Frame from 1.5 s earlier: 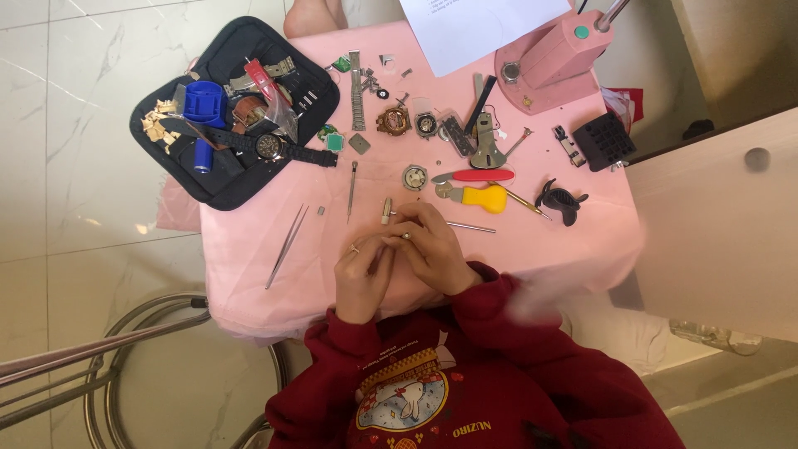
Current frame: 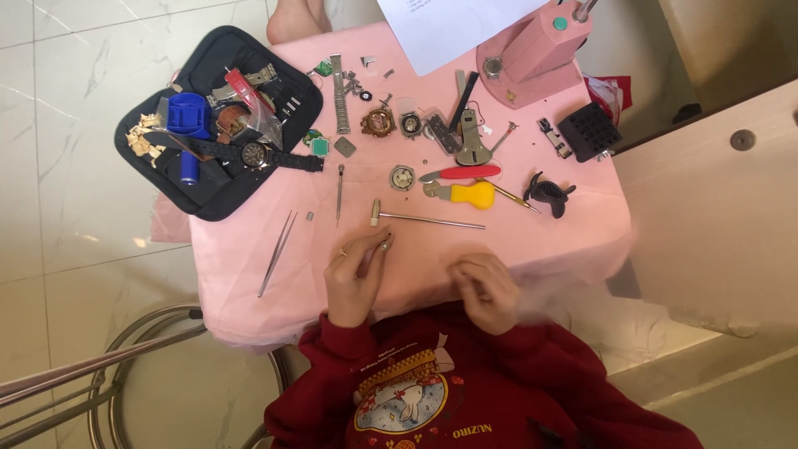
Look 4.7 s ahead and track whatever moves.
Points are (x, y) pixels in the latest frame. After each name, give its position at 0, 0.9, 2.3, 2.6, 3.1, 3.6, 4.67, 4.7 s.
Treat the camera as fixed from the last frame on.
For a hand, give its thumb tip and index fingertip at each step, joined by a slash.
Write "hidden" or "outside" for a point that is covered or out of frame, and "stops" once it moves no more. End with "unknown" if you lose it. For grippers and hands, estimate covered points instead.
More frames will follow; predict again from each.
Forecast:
right hand: (451, 270)/(453, 265) (482, 262)/(473, 238) (464, 278)/(468, 242) (463, 279)/(468, 243) (473, 279)/(467, 243) (467, 267)/(460, 247) (412, 292)/(422, 266) (412, 292)/(422, 266)

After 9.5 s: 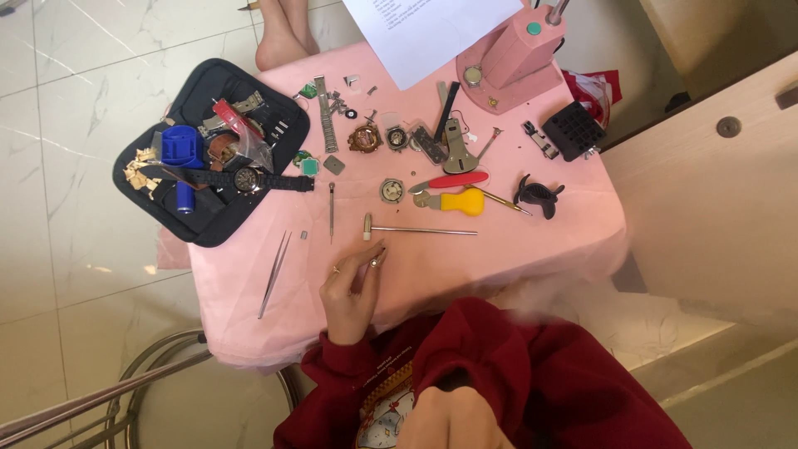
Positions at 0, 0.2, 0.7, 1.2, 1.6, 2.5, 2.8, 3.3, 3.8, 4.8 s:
right hand: (437, 425)/(452, 430) (465, 407)/(480, 415) (472, 381)/(485, 397) (442, 243)/(393, 227) (444, 243)/(402, 213) unknown

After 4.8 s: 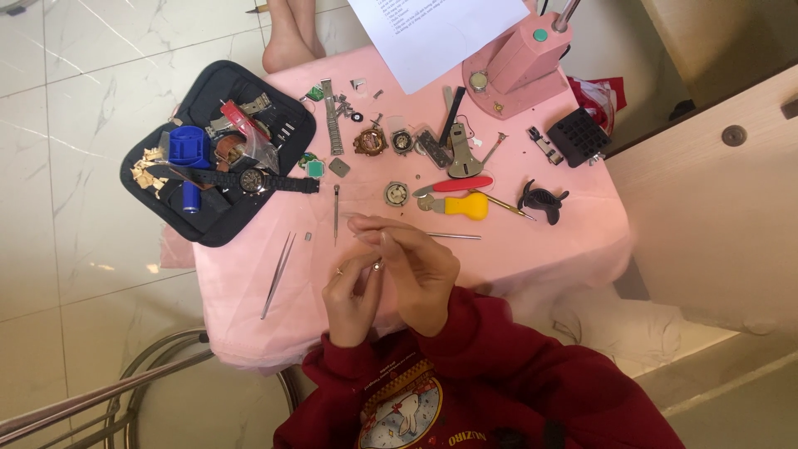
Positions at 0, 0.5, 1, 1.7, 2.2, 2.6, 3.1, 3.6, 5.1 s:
right hand: (379, 237)/(362, 240) (374, 239)/(362, 243) (373, 239)/(361, 244) (417, 282)/(411, 263) (407, 311)/(393, 266) (408, 312)/(392, 267) (407, 311)/(391, 266) (431, 304)/(402, 277) (439, 293)/(407, 298)

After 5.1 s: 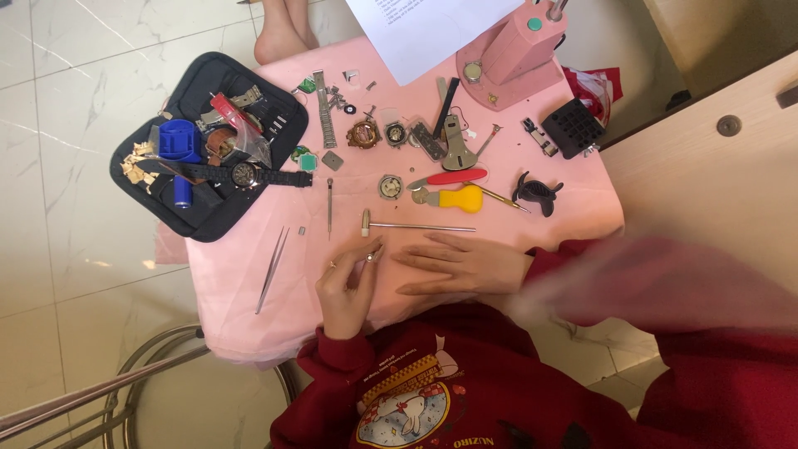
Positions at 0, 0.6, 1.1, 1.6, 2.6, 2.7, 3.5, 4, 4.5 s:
right hand: (438, 288)/(405, 293) (436, 273)/(401, 280) (449, 289)/(411, 259) (456, 294)/(415, 256) (452, 285)/(411, 256) (451, 284)/(411, 256) (446, 272)/(410, 256) (446, 273)/(409, 256) (452, 288)/(411, 255)

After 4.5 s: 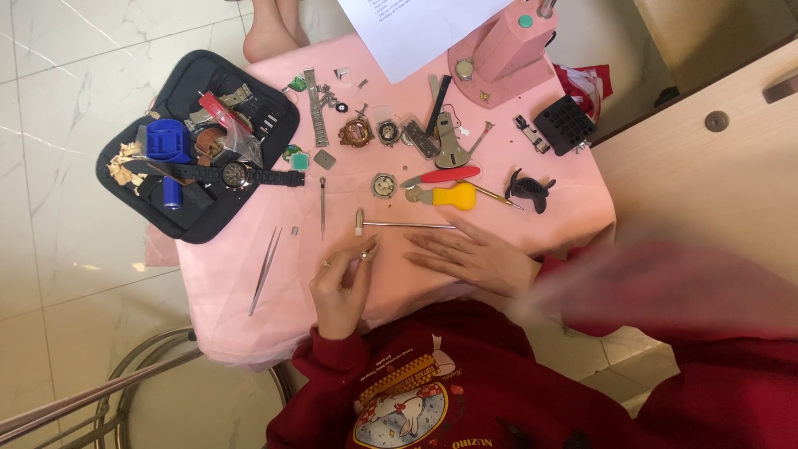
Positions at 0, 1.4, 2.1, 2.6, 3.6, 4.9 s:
small metal watchmaker's hammer: (410, 226) (414, 230) (411, 236) (409, 235) (420, 232) (434, 259)
right hand: (448, 287)/(407, 254) (450, 245)/(435, 222) (438, 255)/(437, 236) (442, 255)/(424, 236) (453, 240)/(451, 241) (480, 253)/(487, 276)

